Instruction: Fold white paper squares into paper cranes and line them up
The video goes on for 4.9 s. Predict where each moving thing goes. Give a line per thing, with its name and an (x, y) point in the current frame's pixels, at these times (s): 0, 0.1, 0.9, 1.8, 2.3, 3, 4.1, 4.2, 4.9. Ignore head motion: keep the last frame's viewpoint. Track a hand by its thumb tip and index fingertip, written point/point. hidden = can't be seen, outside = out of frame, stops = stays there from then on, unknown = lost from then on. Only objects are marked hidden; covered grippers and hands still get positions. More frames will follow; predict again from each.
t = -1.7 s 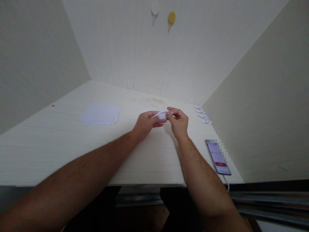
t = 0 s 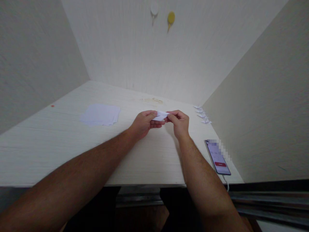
left hand: (158, 112)/(162, 115) (158, 112)/(161, 115) (163, 115)/(159, 118) (164, 117)/(159, 119) (164, 119)/(160, 120) (163, 122)/(159, 125) (162, 122)/(159, 123) (162, 120)/(158, 120) (162, 116)/(157, 118)
right hand: (168, 115)/(167, 114) (168, 114)/(167, 113) (167, 115)/(166, 114) (164, 115)/(165, 115) (162, 116)/(163, 116) (161, 115)/(162, 118) (163, 115)/(165, 118) (163, 115)/(165, 118) (157, 120)/(161, 123)

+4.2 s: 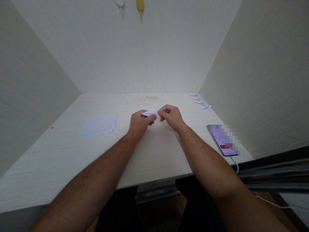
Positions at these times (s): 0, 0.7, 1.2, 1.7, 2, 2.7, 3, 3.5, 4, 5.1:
right hand: (156, 111)/(159, 113) (152, 118)/(157, 119) (152, 117)/(156, 117) (152, 117)/(156, 117) (152, 119)/(155, 122) (156, 113)/(157, 113) (157, 113)/(155, 112) (156, 114)/(156, 116) (157, 114)/(157, 118) (157, 115)/(153, 118)

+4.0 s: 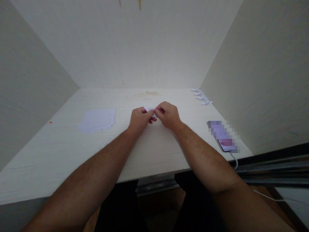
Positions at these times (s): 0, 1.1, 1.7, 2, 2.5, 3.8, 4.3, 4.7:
left hand: (155, 112)/(155, 113) (153, 110)/(152, 112) (156, 111)/(154, 112) (155, 111)/(153, 110) (154, 112)/(153, 112) (155, 110)/(151, 113) stops

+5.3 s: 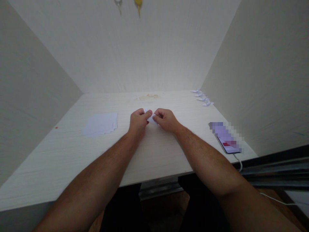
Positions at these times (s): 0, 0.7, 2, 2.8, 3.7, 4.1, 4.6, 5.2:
partly folded white paper crane: (151, 116) (152, 113) (154, 113) (155, 111) (155, 116) (156, 116) (155, 115) (154, 114)
left hand: (153, 112)/(148, 116) (155, 112)/(151, 117) (158, 115)/(154, 116) (156, 113)/(156, 111) (156, 115)/(153, 113) (155, 115)/(153, 113) (155, 113)/(151, 112) (154, 113)/(151, 110)
right hand: (153, 117)/(156, 120) (154, 114)/(158, 118) (156, 114)/(161, 116) (157, 109)/(158, 110) (158, 113)/(157, 112) (159, 114)/(157, 113) (159, 114)/(157, 111) (157, 111)/(158, 111)

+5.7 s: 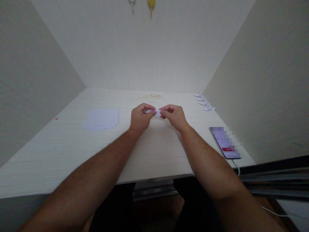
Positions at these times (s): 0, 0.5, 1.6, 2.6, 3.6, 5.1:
right hand: (159, 111)/(160, 111) (159, 112)/(160, 111) (157, 114)/(159, 117) (159, 112)/(162, 114) (159, 112)/(161, 110) (158, 113)/(157, 116)

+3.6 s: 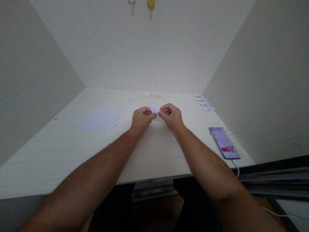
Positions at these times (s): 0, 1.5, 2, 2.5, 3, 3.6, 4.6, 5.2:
right hand: (159, 112)/(160, 111) (157, 113)/(156, 116) (159, 113)/(159, 115) (157, 115)/(159, 115) (158, 114)/(159, 111) (157, 113)/(159, 115) (156, 113)/(159, 117) (155, 116)/(158, 119)

